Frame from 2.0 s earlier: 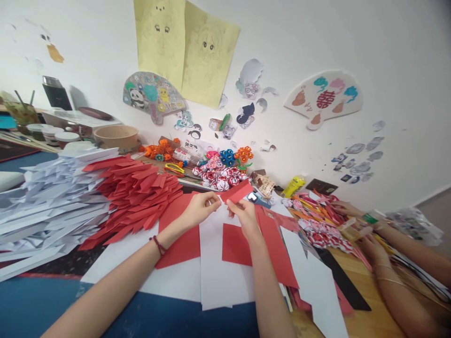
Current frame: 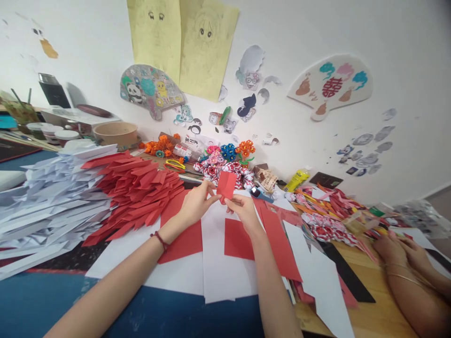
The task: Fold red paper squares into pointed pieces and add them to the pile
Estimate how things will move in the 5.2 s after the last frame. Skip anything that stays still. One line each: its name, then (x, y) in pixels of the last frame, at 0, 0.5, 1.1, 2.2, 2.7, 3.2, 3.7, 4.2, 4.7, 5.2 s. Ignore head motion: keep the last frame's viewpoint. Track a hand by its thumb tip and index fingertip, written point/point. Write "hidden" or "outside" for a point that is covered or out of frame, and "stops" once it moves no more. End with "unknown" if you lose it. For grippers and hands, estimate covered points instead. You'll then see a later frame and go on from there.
small red folded paper piece: (226, 185) (230, 186) (232, 187) (235, 187) (236, 187) (237, 187) (233, 189) (234, 191) (233, 194) (222, 200)
left hand: (221, 195)/(215, 190) (221, 195)/(217, 201) (222, 196)/(217, 204) (224, 198)/(221, 205) (224, 198)/(220, 206) (225, 201)/(221, 207) (223, 199)/(219, 204) (220, 196)/(218, 200) (223, 198)/(220, 201) (213, 189)/(213, 191)

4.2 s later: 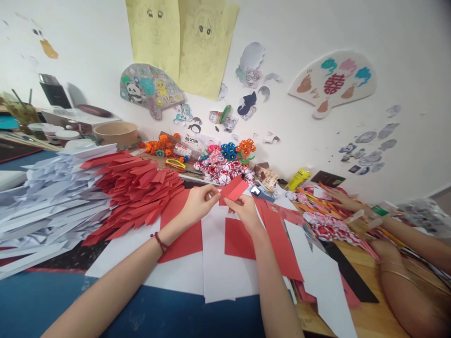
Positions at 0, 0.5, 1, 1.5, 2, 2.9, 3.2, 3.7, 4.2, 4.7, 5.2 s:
small red folded paper piece: (233, 191) (233, 193) (222, 200) (224, 201) (224, 201) (224, 202) (224, 202) (225, 202) (225, 202) (224, 205) (223, 207)
left hand: (220, 195)/(218, 199) (222, 197)/(220, 201) (213, 188)/(213, 190) (215, 190)/(214, 194) (220, 191)/(218, 194) (223, 194)/(219, 195) (223, 194)/(219, 196) (224, 195)/(220, 197) (220, 191)/(218, 196) (220, 193)/(219, 197) (219, 194)/(219, 199)
right hand: (226, 199)/(226, 203) (230, 194)/(229, 197) (220, 203)/(219, 205) (223, 199)/(219, 199) (223, 199)/(219, 197) (223, 198)/(220, 197) (223, 198)/(219, 197) (224, 199)/(222, 201) (223, 199)/(224, 204) (222, 201)/(229, 208) (222, 201)/(230, 207)

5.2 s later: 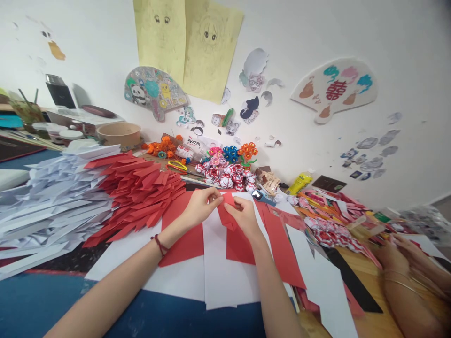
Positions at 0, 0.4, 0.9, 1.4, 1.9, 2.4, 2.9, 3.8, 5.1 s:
small red folded paper piece: (226, 210) (228, 211) (230, 208) (227, 211) (225, 219) (225, 216) (234, 210) (217, 210) (230, 189)
right hand: (225, 204)/(233, 211) (227, 202)/(227, 207) (230, 200)/(228, 201) (226, 202)/(230, 211) (228, 200)/(227, 201) (229, 200)/(228, 202) (241, 194)/(242, 196) (221, 209)/(219, 213) (235, 198)/(235, 203)

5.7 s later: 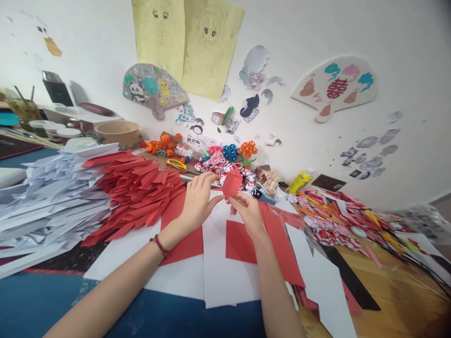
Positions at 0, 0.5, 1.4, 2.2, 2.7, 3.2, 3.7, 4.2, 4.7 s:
left hand: (223, 194)/(220, 178) (227, 199)/(228, 192) (229, 200)/(220, 201) (228, 203)/(229, 199) (228, 200)/(224, 200) (226, 197)/(223, 198) (226, 197)/(222, 200) (228, 200)/(224, 202) (229, 202)/(225, 204)

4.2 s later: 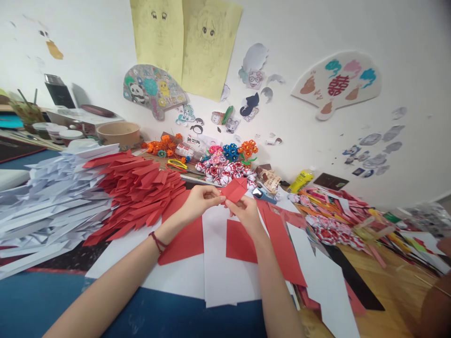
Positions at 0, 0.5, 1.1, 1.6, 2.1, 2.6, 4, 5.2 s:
small red folded paper piece: (234, 191) (236, 192) (236, 193) (236, 192) (236, 192) (237, 191) (238, 191) (228, 198)
right hand: (227, 202)/(226, 200) (228, 203)/(229, 204) (228, 203)/(229, 204) (229, 202)/(230, 204) (228, 202)/(229, 203) (230, 200)/(230, 203) (231, 200)/(231, 203) (241, 192)/(238, 191)

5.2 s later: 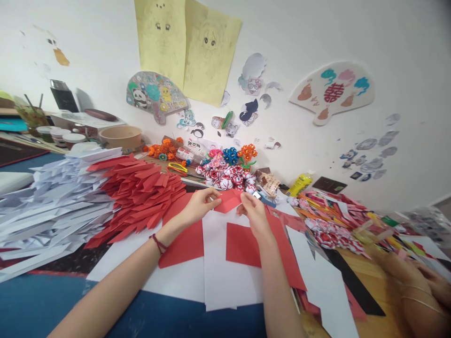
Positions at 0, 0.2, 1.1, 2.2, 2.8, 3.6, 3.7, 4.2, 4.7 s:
small red folded paper piece: (228, 201) (226, 209) (220, 214) stops
left hand: (224, 200)/(221, 201) (222, 204)/(220, 205) (213, 208)/(214, 208) (213, 208)/(216, 213) (216, 213)/(215, 215) (216, 214)/(212, 216) (215, 215)/(213, 217) (213, 215)/(215, 216) (214, 211)/(212, 214)
right hand: (241, 196)/(238, 194) (238, 200)/(236, 202) (227, 212)/(225, 211) (229, 212)/(226, 213) (231, 212)/(226, 216) (234, 215)/(225, 216) (234, 216)/(225, 215) (230, 215)/(224, 216) (230, 213)/(224, 210)

